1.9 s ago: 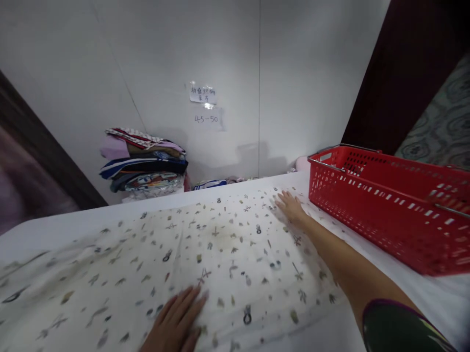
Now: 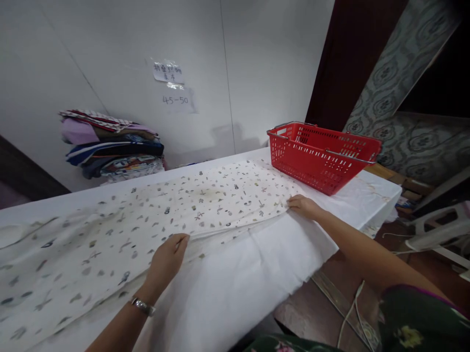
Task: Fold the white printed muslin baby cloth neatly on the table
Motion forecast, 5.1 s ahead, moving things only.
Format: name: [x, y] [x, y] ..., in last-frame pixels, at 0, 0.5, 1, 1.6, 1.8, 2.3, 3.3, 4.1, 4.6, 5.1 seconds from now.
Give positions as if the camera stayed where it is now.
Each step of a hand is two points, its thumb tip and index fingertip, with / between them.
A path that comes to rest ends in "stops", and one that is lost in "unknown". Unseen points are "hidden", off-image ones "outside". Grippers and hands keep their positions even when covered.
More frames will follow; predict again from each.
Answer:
left hand: [187, 238]/[188, 242] [192, 253]/[192, 252] [182, 235]/[186, 236] [190, 254]/[194, 254] [190, 256]/[194, 255] [191, 260]/[196, 259] [227, 238]/[229, 242] [226, 240]/[228, 243] stops
right hand: [291, 209]/[287, 209] [291, 201]/[287, 201] [290, 181]/[286, 182] [304, 200]/[299, 200] [305, 200]/[300, 201] [306, 201]/[301, 201] [277, 213]/[276, 217] [297, 200]/[294, 200] unknown

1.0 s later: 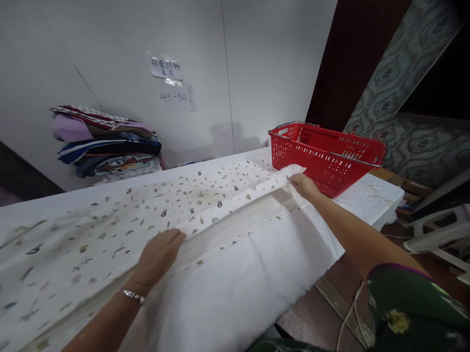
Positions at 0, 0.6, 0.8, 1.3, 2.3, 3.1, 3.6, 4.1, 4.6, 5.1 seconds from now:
white printed muslin cloth: [169, 216] [169, 222] [169, 221] [169, 223] [168, 225] [169, 223] [170, 223] [169, 223] [169, 222] [173, 229]
left hand: [179, 241]/[183, 242] [187, 262]/[192, 261] [187, 263]/[192, 261] [189, 268]/[193, 266] [226, 244]/[228, 248] [226, 246]/[227, 249] [228, 244]/[229, 250] [226, 247]/[226, 252] [222, 248]/[227, 250] [240, 266]/[243, 268]
right hand: [292, 184]/[288, 184] [306, 203]/[300, 203] [307, 204]/[301, 204] [308, 204]/[302, 204] [279, 217]/[278, 221] [299, 203]/[296, 203] unknown

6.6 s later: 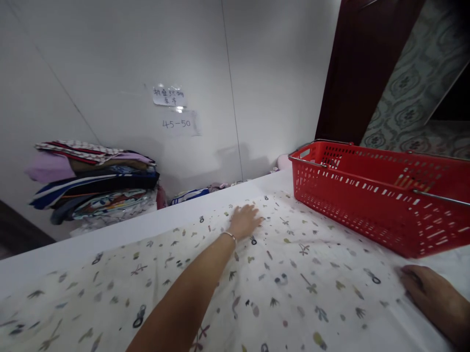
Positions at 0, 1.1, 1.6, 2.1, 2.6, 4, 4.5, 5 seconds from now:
white printed muslin cloth: [165, 318] [166, 314] [148, 338] [148, 348] [170, 323] [161, 311] [159, 313] [155, 318]
left hand: [262, 219]/[258, 212] [233, 216]/[229, 210] outside/[93, 348] [84, 331]/[92, 304] [144, 258]/[144, 248] [94, 303]/[111, 280] [87, 309]/[109, 284] [90, 285]/[98, 269]

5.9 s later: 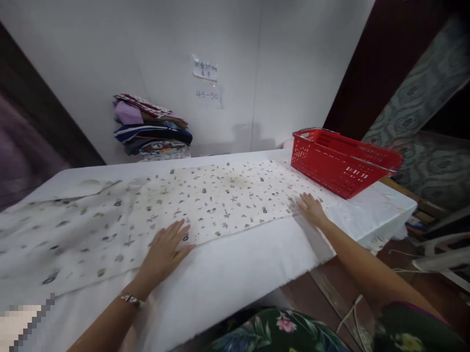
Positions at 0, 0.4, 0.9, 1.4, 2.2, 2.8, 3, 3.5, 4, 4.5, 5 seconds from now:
white printed muslin cloth: [198, 200] [206, 203] [204, 204] [205, 204] [195, 206] [193, 205] [196, 205] [189, 216] [184, 214] [173, 219] [172, 217]
left hand: [190, 246]/[189, 228] [180, 251]/[182, 249] [175, 249]/[180, 246] [173, 252]/[179, 251] [154, 263]/[162, 259] [138, 273]/[154, 261] [135, 273]/[149, 252] [109, 279]/[122, 260] [75, 289]/[90, 277] [11, 302]/[29, 285] outside
right hand: [299, 203]/[300, 196] [243, 233]/[237, 231] [229, 233]/[224, 235] [229, 233]/[225, 236] [233, 238]/[228, 239] [202, 256]/[192, 253] [162, 270]/[152, 262] [141, 262]/[141, 263] [127, 273]/[117, 269] [92, 278]/[88, 282] [95, 286]/[84, 291]

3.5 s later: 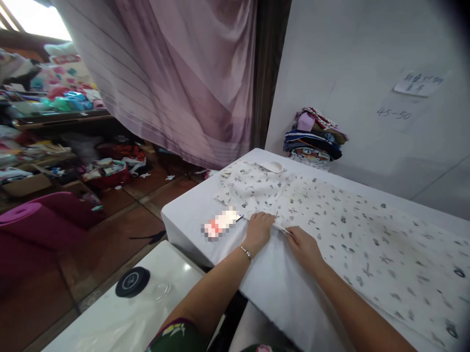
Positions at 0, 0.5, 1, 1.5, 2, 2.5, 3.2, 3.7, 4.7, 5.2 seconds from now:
white printed muslin cloth: [342, 233] [338, 228] [333, 226] [332, 224] [330, 220] [330, 220] [333, 223] [333, 223] [337, 220] [320, 194]
left hand: [267, 225]/[275, 220] [255, 217]/[261, 216] [240, 202]/[245, 199] [226, 194]/[230, 190] [245, 201]/[250, 197] [239, 200]/[250, 199] [231, 183]/[232, 190] [237, 186]/[240, 189] [215, 176]/[215, 183] [206, 181]/[205, 185]
right hand: [289, 234]/[285, 233] [275, 231]/[270, 223] [267, 220]/[263, 219] [264, 224]/[258, 222] [244, 189]/[243, 186] [239, 183]/[246, 190] [239, 185]/[236, 191] [236, 188]/[234, 188] [277, 166]/[285, 166] unknown

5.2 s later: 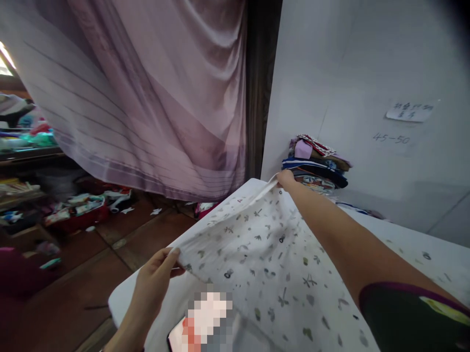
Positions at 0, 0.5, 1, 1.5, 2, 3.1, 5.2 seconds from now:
white printed muslin cloth: [360, 269] [342, 260] [343, 258] [370, 282] [383, 301] outside [423, 340]
left hand: [181, 250]/[181, 254] [179, 253]/[179, 258] [176, 257]/[175, 263] [175, 260]/[173, 262] [176, 255]/[176, 258] [187, 246]/[184, 246] [195, 233]/[195, 234]

